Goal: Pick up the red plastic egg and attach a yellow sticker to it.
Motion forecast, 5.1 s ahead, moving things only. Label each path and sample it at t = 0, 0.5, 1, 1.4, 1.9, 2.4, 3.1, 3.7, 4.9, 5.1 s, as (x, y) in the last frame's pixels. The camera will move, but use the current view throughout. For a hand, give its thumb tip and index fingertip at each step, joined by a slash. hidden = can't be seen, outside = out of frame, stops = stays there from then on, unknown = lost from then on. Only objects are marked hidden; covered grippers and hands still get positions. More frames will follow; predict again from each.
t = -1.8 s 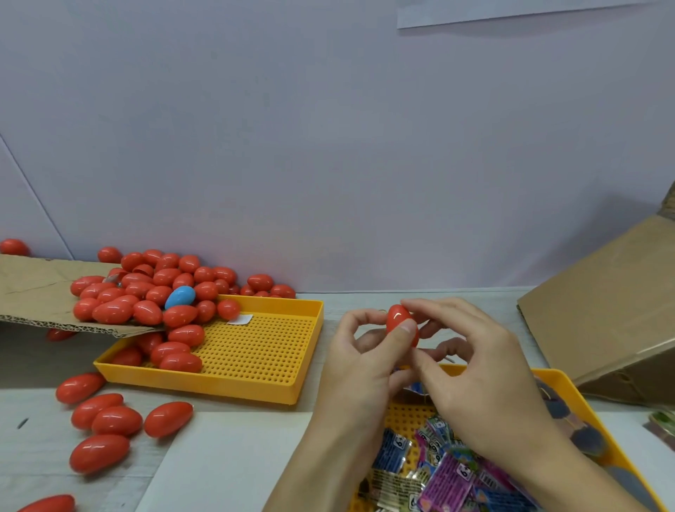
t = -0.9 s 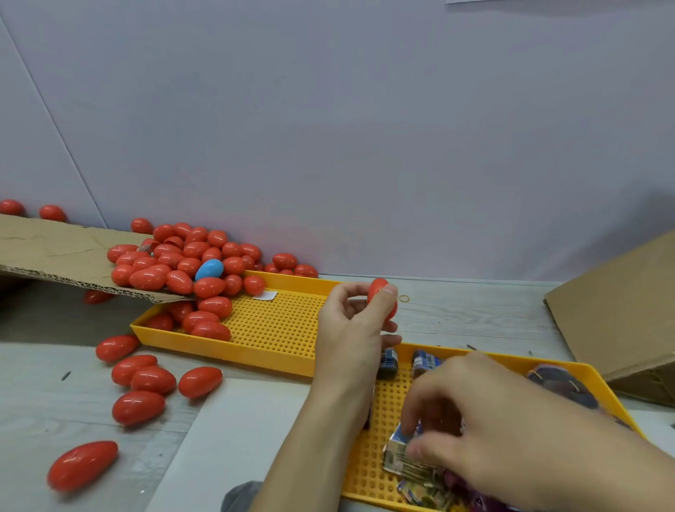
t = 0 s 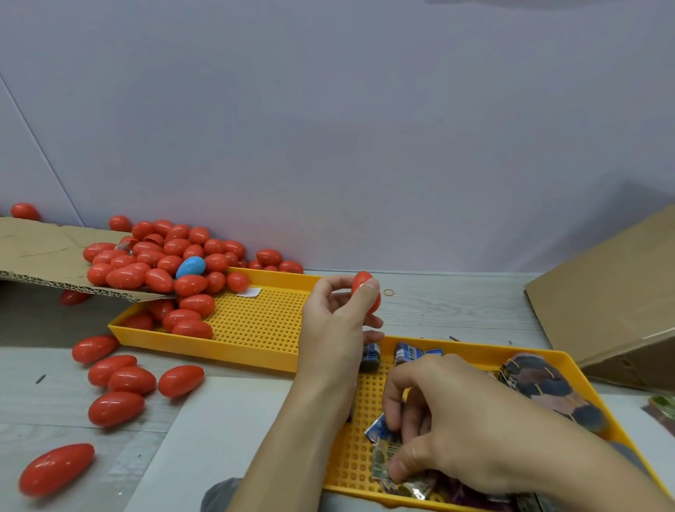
red plastic egg: (366, 291) (365, 291) (366, 291) (360, 309) (386, 323) (394, 329) (383, 323) (359, 309) (377, 316) (393, 314)
yellow sticker sleeve: (392, 462) (388, 440) (398, 418) (420, 342) (427, 320) (436, 321) (422, 306) (409, 310) (440, 292) (444, 288)
left hand: (376, 277)/(369, 280) (375, 277)/(368, 281) (375, 277)/(368, 282) (371, 295)/(366, 293) (428, 310)/(434, 324) (443, 320)/(441, 336) (436, 314)/(423, 332) (401, 299)/(407, 295) (425, 308)/(420, 311) (407, 314)/(400, 307)
right hand: (376, 477)/(391, 435) (372, 450)/(371, 409) (378, 408)/(374, 373) (414, 345)/(421, 291) (429, 318)/(436, 280) (439, 298)/(434, 305) (442, 307)/(428, 300) (409, 329)/(414, 334) (452, 287)/(441, 300) (456, 285)/(446, 295)

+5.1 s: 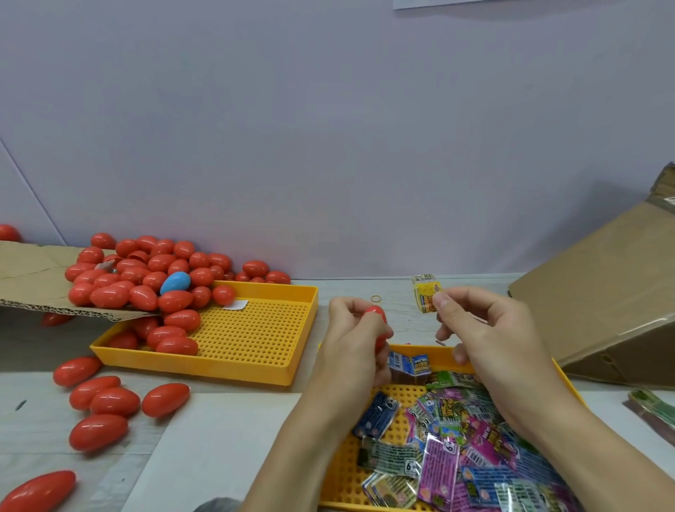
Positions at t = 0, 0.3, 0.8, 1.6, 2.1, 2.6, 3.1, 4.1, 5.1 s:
red plastic egg: (376, 322) (392, 316) (397, 316) (400, 326) (399, 329) (396, 331) (393, 318) (396, 318) (398, 322)
yellow sticker sleeve: (426, 293) (418, 298) (410, 300) (416, 317) (413, 320) (406, 322) (405, 308) (395, 314) (399, 322)
left hand: (389, 321)/(383, 314) (406, 316)/(398, 298) (419, 323)/(402, 300) (431, 336)/(401, 307) (432, 336)/(408, 315) (431, 332)/(416, 308) (420, 321)/(406, 304) (420, 303)/(410, 338) (395, 293)/(416, 319)
right hand: (435, 291)/(426, 301) (427, 296)/(420, 305) (419, 305)/(419, 304) (420, 300)/(417, 313) (418, 303)/(409, 310) (409, 311)/(403, 320) (389, 343)/(406, 307) (389, 348)/(395, 306) (385, 341)/(375, 310)

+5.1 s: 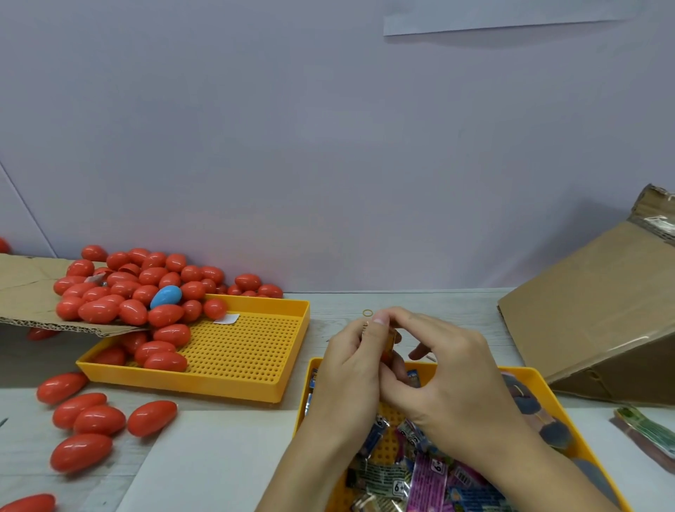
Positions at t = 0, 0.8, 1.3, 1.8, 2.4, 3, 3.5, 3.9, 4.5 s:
red plastic egg: (387, 340) (382, 328) (392, 325) (394, 331) (396, 326) (403, 336) (369, 362) (543, 230) hidden
yellow sticker sleeve: (388, 340) (381, 327) (392, 325) (394, 331) (396, 325) (405, 331) (369, 362) (544, 230) hidden
left hand: (384, 311)/(406, 336) (375, 320)/(411, 322) (391, 317)/(391, 327) (376, 321)/(409, 336) (384, 316)/(410, 325) (399, 313)/(386, 328) (314, 304)/(333, 309) (317, 305)/(338, 311) (327, 315)/(346, 315)
right hand: (373, 359)/(365, 328) (366, 350)/(374, 299) (382, 343)/(377, 296) (375, 352)/(374, 293) (381, 347)/(381, 293) (376, 347)/(383, 313) (374, 353)/(356, 369) (552, 219)/(517, 222) (365, 378)/(339, 390)

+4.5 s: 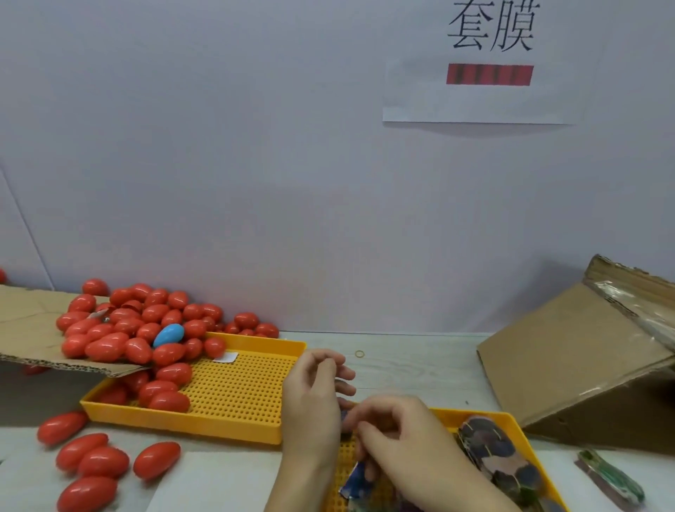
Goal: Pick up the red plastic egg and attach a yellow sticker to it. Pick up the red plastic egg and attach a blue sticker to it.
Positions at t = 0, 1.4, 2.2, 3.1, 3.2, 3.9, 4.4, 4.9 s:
red plastic egg: (214, 347) (313, 346) (373, 383) (372, 377) (373, 373) (370, 381) (368, 383) (375, 372)
left hand: (326, 362)/(343, 363) (319, 346)/(319, 336) (386, 389)/(384, 369) (390, 377)/(379, 357) (386, 373)/(376, 351) (363, 371)/(390, 372) (355, 376)/(394, 378) (369, 372)/(389, 364)
right hand: (360, 424)/(338, 435) (370, 408)/(356, 416) (377, 384)/(354, 373) (388, 376)/(363, 367) (391, 378)/(372, 363) (364, 399)/(374, 369) (353, 409)/(368, 376) (378, 383)/(375, 360)

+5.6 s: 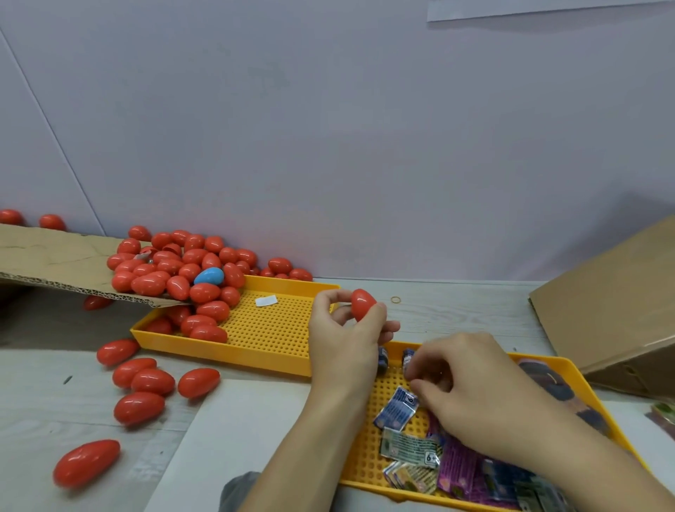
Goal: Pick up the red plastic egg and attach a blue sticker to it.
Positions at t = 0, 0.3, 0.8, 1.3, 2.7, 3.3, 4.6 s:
red plastic egg: (363, 305) (367, 307) (367, 308) (368, 308) (401, 335) (403, 336) (385, 325)
blue sticker sleeve: (397, 410) (393, 409) (407, 393) (402, 369) (435, 338) (444, 349) (427, 323)
left hand: (382, 302)/(362, 294) (384, 302)/(366, 293) (387, 304)/(369, 294) (388, 304)/(369, 293) (442, 320)/(429, 355) (454, 319)/(437, 346) (413, 306)/(424, 324)
right hand: (405, 376)/(405, 380) (387, 401)/(404, 392) (397, 373)/(397, 365) (398, 355)/(405, 382) (442, 318)/(421, 316) (436, 321)/(427, 338) (433, 319)/(414, 333)

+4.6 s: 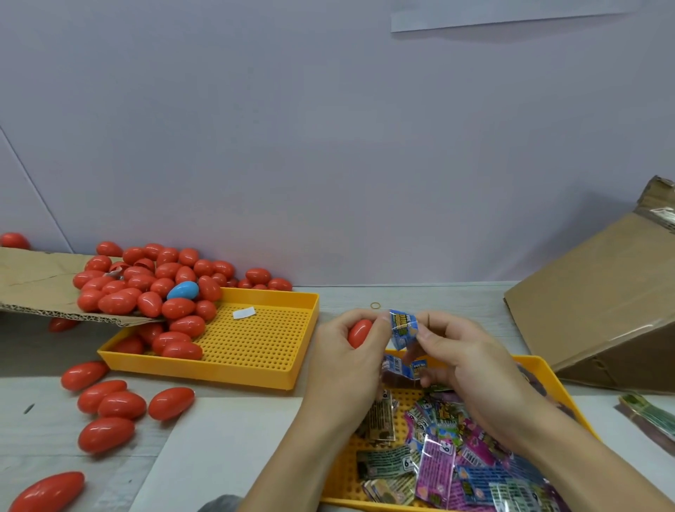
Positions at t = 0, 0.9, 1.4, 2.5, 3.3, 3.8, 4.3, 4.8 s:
red plastic egg: (361, 333) (356, 330) (354, 328) (383, 328) (390, 330) (390, 332) (395, 337) (392, 338)
blue sticker sleeve: (403, 328) (399, 328) (413, 318) (402, 324) (409, 323) (412, 329) stops
left hand: (388, 312)/(398, 331) (387, 310)/(392, 319) (387, 307)/(385, 317) (401, 323)/(391, 305) (408, 334)/(389, 308) (410, 336)/(391, 307) (420, 342)/(395, 310) (419, 345)/(396, 313)
right hand: (408, 324)/(389, 339) (406, 321)/(393, 342) (416, 311)/(410, 325) (407, 315)/(404, 323) (413, 315)/(410, 308) (415, 311)/(407, 319) (414, 311)/(404, 318) (409, 316)/(403, 326)

